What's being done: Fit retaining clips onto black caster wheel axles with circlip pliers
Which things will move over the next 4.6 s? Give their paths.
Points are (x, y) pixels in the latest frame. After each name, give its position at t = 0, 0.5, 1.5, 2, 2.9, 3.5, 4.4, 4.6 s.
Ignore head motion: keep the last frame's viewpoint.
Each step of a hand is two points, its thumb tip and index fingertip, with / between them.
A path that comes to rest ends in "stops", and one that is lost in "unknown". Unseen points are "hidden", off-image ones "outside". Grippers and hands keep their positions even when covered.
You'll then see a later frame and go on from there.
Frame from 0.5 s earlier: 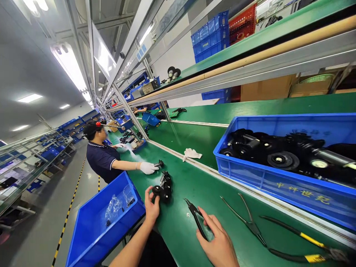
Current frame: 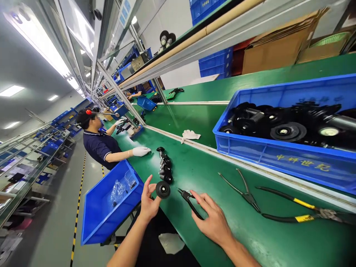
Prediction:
black-handled circlip pliers: (187, 198) (183, 204) (179, 206) (180, 207) (183, 204) (183, 205) (224, 207) (222, 197)
black caster wheel with axle: (163, 190) (167, 195) (165, 197) (166, 197) (169, 191) (169, 192) (302, 123) (305, 128)
left hand: (163, 191)/(151, 175) (165, 198)/(156, 180) (161, 197)/(163, 186) (160, 195)/(166, 188) (166, 193)/(161, 182) (166, 193)/(162, 183) (343, 122)/(274, 114) (300, 153)/(269, 130)
right hand: (197, 208)/(191, 190) (196, 213)/(185, 195) (198, 213)/(182, 198) (197, 215)/(181, 198) (190, 213)/(186, 195) (192, 213)/(184, 196) (213, 197)/(218, 201) (214, 195)/(215, 193)

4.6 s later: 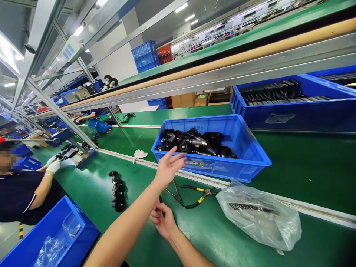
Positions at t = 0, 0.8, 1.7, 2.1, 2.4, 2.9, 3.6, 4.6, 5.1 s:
black-handled circlip pliers: (162, 204) (164, 201) (160, 189) (159, 190) (161, 189) (161, 189) (146, 206) (135, 221) (133, 223)
left hand: (183, 160)/(175, 147) (199, 154)/(179, 134) (134, 200)/(133, 194) (155, 209)/(158, 204) (134, 216)/(134, 210) (138, 213)/(138, 204) (128, 206)/(125, 205) (122, 215)/(117, 202) (120, 220)/(118, 202)
right hand: (156, 205)/(157, 203) (159, 203)/(159, 202) (160, 200)/(157, 189) (159, 202)/(156, 190) (160, 201)/(157, 190) (160, 202)/(157, 191) (144, 222)/(143, 203) (144, 226)/(137, 211) (142, 226)/(135, 213)

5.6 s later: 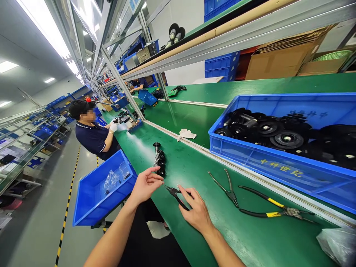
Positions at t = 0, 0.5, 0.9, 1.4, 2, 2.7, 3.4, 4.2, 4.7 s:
black-handled circlip pliers: (174, 193) (184, 182) (176, 188) (179, 186) (175, 189) (173, 192) stops
black caster wheel with axle: (161, 174) (161, 172) (161, 177) (161, 183) stops
left hand: (161, 181)/(160, 167) (159, 174)/(160, 162) (162, 180)/(154, 163) (159, 187)/(159, 171) (162, 186)/(155, 169) (160, 188)/(155, 169) (155, 186)/(159, 176) (156, 186)/(159, 174) (157, 187)/(160, 172)
right hand: (183, 200)/(180, 184) (187, 193)/(188, 178) (185, 199)/(181, 183) (186, 197)/(183, 181) (185, 200)/(179, 184) (186, 200)/(176, 185) (187, 202)/(174, 188) (188, 202)/(174, 186) (188, 200)/(176, 185)

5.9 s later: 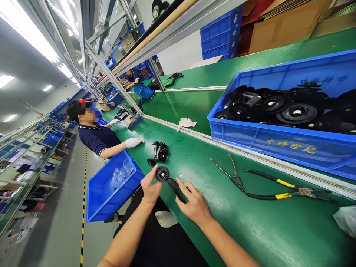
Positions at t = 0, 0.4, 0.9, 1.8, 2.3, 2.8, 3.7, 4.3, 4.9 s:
black-handled circlip pliers: (176, 188) (178, 187) (177, 184) (176, 186) (178, 185) (178, 184) (214, 186) (209, 165) (210, 163)
black caster wheel with axle: (162, 174) (164, 173) (165, 173) (164, 174) (166, 173) (165, 173) (299, 110) hidden hidden
left hand: (159, 175)/(157, 165) (161, 174)/(158, 164) (161, 173)/(160, 165) (161, 175)/(158, 164) (164, 174)/(160, 163) (163, 174)/(160, 163) (321, 116)/(270, 101) (177, 177)/(178, 168) (179, 177)/(187, 170)
right hand: (182, 193)/(176, 178) (180, 192)/(180, 177) (183, 190)/(181, 177) (179, 191)/(178, 177) (182, 190)/(181, 176) (182, 189)/(180, 176) (208, 174)/(206, 179) (209, 173)/(203, 164) (210, 172)/(204, 164)

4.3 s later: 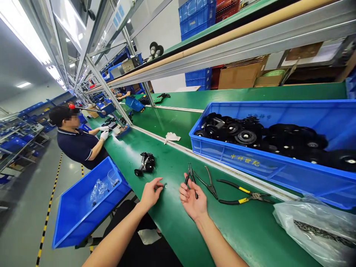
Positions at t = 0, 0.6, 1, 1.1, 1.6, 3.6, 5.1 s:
black-handled circlip pliers: (191, 175) (191, 173) (191, 173) (190, 173) (170, 184) (181, 176) (159, 198)
left hand: (163, 187)/(164, 178) (165, 187)/(172, 180) (164, 185)/(166, 181) (164, 184)/(163, 182) (159, 180)/(152, 179) (139, 196)/(129, 193) (150, 190)/(146, 178)
right hand: (190, 182)/(186, 175) (192, 181)/(187, 175) (190, 182)/(186, 174) (190, 182)/(185, 175) (174, 194)/(173, 180) (178, 187)/(183, 176) (168, 203)/(162, 191)

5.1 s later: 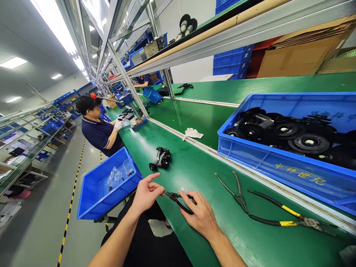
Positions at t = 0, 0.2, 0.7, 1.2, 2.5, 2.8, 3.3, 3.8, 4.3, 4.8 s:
black-handled circlip pliers: (175, 197) (175, 197) (190, 185) (191, 182) (189, 183) (190, 183) (190, 183) (188, 184) (179, 192) (177, 194)
black caster wheel with axle: (154, 167) (154, 167) (153, 167) (157, 168) (161, 175) (160, 170) (157, 168) (151, 167) (164, 185) (164, 185)
left hand: (166, 188)/(161, 175) (166, 189)/(163, 176) (150, 169)/(150, 161) (150, 170)/(156, 159) (163, 181)/(165, 166) (162, 182)/(170, 168) (160, 186)/(168, 174) (159, 171)/(148, 160) (165, 186)/(157, 169) (163, 187)/(160, 170)
right hand: (184, 204)/(178, 191) (184, 204)/(179, 190) (190, 195)/(193, 180) (191, 194)/(194, 178) (191, 196)/(193, 180) (191, 195)/(193, 179) (191, 195)/(192, 179) (191, 196)/(191, 180) (188, 203)/(183, 186) (189, 203)/(180, 187)

